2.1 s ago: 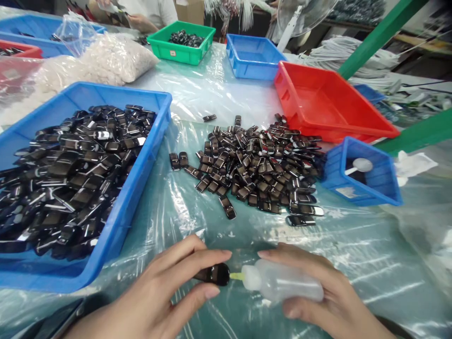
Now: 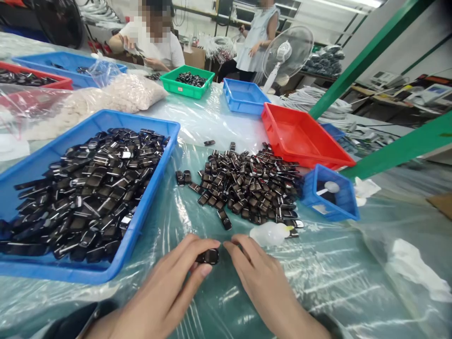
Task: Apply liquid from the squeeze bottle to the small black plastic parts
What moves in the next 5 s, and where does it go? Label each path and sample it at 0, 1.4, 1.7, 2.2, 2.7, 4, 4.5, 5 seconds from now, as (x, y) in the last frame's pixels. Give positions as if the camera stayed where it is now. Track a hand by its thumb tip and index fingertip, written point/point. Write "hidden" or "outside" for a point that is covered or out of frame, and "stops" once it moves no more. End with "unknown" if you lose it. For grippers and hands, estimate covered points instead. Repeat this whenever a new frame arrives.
translucent squeeze bottle with yellow nozzle: (270, 234) (270, 234) (269, 234) (270, 240) (268, 256) (270, 272) stops
small black plastic part: (224, 218) (224, 218) (225, 220) (210, 254) (208, 244) (213, 260) (214, 267) (214, 267)
left hand: (205, 261)/(220, 240) (150, 219)/(156, 176) (205, 234)/(230, 220) (221, 252)/(216, 265) (211, 247)/(221, 248) (211, 263)/(228, 250) (211, 270)/(227, 257) (212, 270)/(226, 257)
right hand: (241, 253)/(222, 246) (303, 269)/(328, 260) (268, 243)/(276, 225) (268, 246)/(268, 228) (266, 259)/(256, 235) (259, 291)/(256, 256) (259, 286)/(254, 258) (260, 287)/(252, 260)

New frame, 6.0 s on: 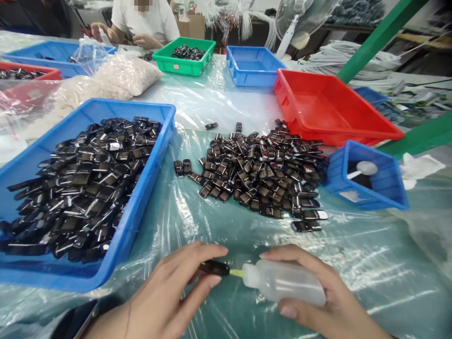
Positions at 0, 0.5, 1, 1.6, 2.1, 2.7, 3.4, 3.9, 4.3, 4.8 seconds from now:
translucent squeeze bottle with yellow nozzle: (283, 282) (283, 281) (283, 281) (283, 280) (288, 274) (279, 233) stops
small black plastic part: (215, 267) (216, 268) (216, 268) (215, 269) (207, 254) (176, 222) (192, 258) (213, 293) (216, 303) (219, 333)
right hand: (270, 300)/(263, 261) (270, 299)/(267, 258) (272, 296)/(265, 257) (272, 296)/(265, 259) (276, 283)/(270, 250) (294, 258)/(309, 243) (226, 255)/(215, 262) (227, 313)/(240, 297) (229, 326)/(241, 308) outside/(220, 292)

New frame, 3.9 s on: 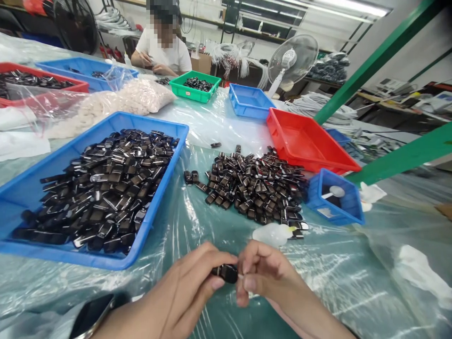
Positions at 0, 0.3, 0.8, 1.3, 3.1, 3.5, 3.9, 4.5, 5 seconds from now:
translucent squeeze bottle with yellow nozzle: (272, 234) (272, 234) (272, 234) (272, 234) (279, 264) (279, 268) (279, 273) (280, 279) (278, 278)
small black plastic part: (225, 273) (227, 281) (230, 301) hidden hidden hidden hidden hidden hidden
small black plastic part: hidden hidden hidden hidden (216, 246) (219, 252) (224, 265) (226, 271) (225, 271)
left hand: (219, 279)/(240, 268) (219, 290)/(244, 279) (233, 302)/(242, 287) (159, 198)/(170, 169) (217, 250)/(228, 244) (224, 257)/(236, 245) (228, 274)/(240, 259) (234, 277)/(241, 261) (236, 279)/(240, 266)
right hand: (239, 280)/(246, 273) (239, 292)/(246, 283) (229, 311)/(229, 275) (310, 254)/(347, 231) (278, 263)/(265, 241) unknown

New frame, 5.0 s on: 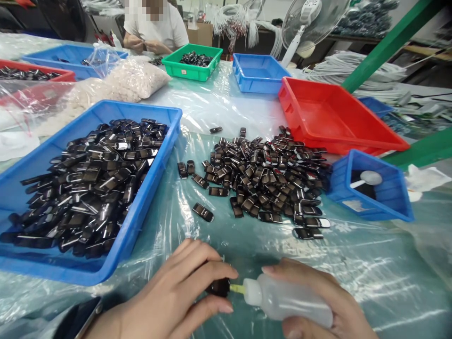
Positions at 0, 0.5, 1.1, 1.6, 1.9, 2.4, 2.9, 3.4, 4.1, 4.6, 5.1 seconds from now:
translucent squeeze bottle with yellow nozzle: (287, 300) (285, 300) (291, 296) (291, 295) (290, 294) (289, 250) (282, 241) (282, 241) (282, 241) (282, 241) (279, 245)
small black plastic part: (218, 286) (218, 285) (219, 274) (219, 277) (219, 279) (193, 235) (198, 241) (209, 261) (218, 290) hidden hidden
small black plastic part: (203, 212) (203, 212) (203, 212) (203, 212) (203, 212) (203, 212) (203, 212) (203, 212) (203, 212) (203, 212) (214, 231)
left hand: (230, 298)/(237, 279) (227, 295)/(237, 280) (219, 282)/(235, 256) (218, 285)/(235, 264) (216, 286)/(236, 266) (195, 239)/(211, 226) (199, 245)/(211, 227) (209, 269)/(226, 255) (215, 294)/(236, 269) (137, 211)/(121, 160) (212, 237)/(221, 237)
right hand: (276, 319)/(270, 273) (276, 325)/(268, 275) (275, 318)/(269, 270) (274, 312)/(269, 273) (276, 312)/(268, 269) (279, 260)/(274, 230) (254, 283)/(228, 272) (233, 271)/(232, 278) (230, 282)/(232, 274) (326, 270)/(319, 270) (271, 254)/(275, 235)

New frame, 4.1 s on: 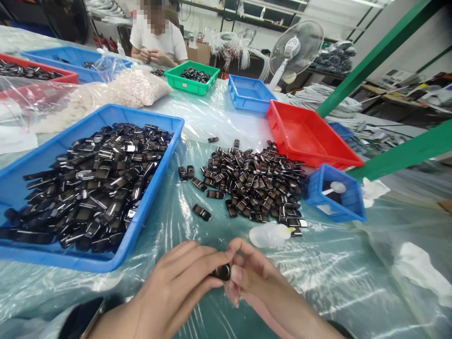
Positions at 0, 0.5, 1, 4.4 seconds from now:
translucent squeeze bottle with yellow nozzle: (269, 235) (269, 235) (269, 239) (279, 277)
small black plastic part: (201, 212) (201, 212) (212, 229) (214, 270)
left hand: (218, 276)/(236, 254) (156, 203)/(154, 159) (213, 232)/(219, 234) (225, 276)/(233, 260)
right hand: (232, 263)/(231, 261) (302, 249)/(298, 251) (261, 247)/(264, 232) (272, 289)/(261, 260)

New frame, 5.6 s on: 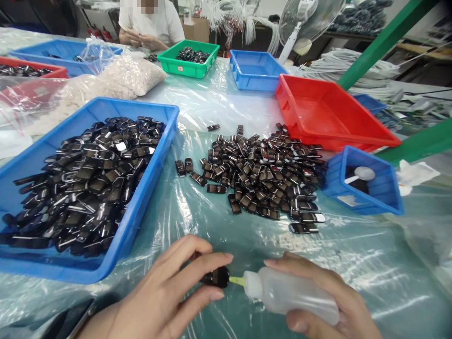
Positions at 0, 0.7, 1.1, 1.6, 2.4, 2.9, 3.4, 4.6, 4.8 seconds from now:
translucent squeeze bottle with yellow nozzle: hidden hidden (276, 241) (273, 241) (273, 241) (273, 241) (273, 241) (287, 262) (282, 264)
small black plastic part: (215, 277) (214, 273) (189, 236) (186, 233) (203, 267) (206, 312) hidden hidden hidden
small black plastic part: (216, 188) (216, 188) (216, 188) (216, 188) (216, 188) (216, 188) (216, 188) (204, 238) (205, 243)
left hand: (215, 285)/(231, 261) (213, 278)/(229, 256) (191, 242)/(199, 224) (190, 238)/(199, 225) (205, 276)/(219, 268) (209, 330)/(227, 298) (190, 213)/(195, 186) (206, 242)/(221, 237) (208, 247)/(224, 236)

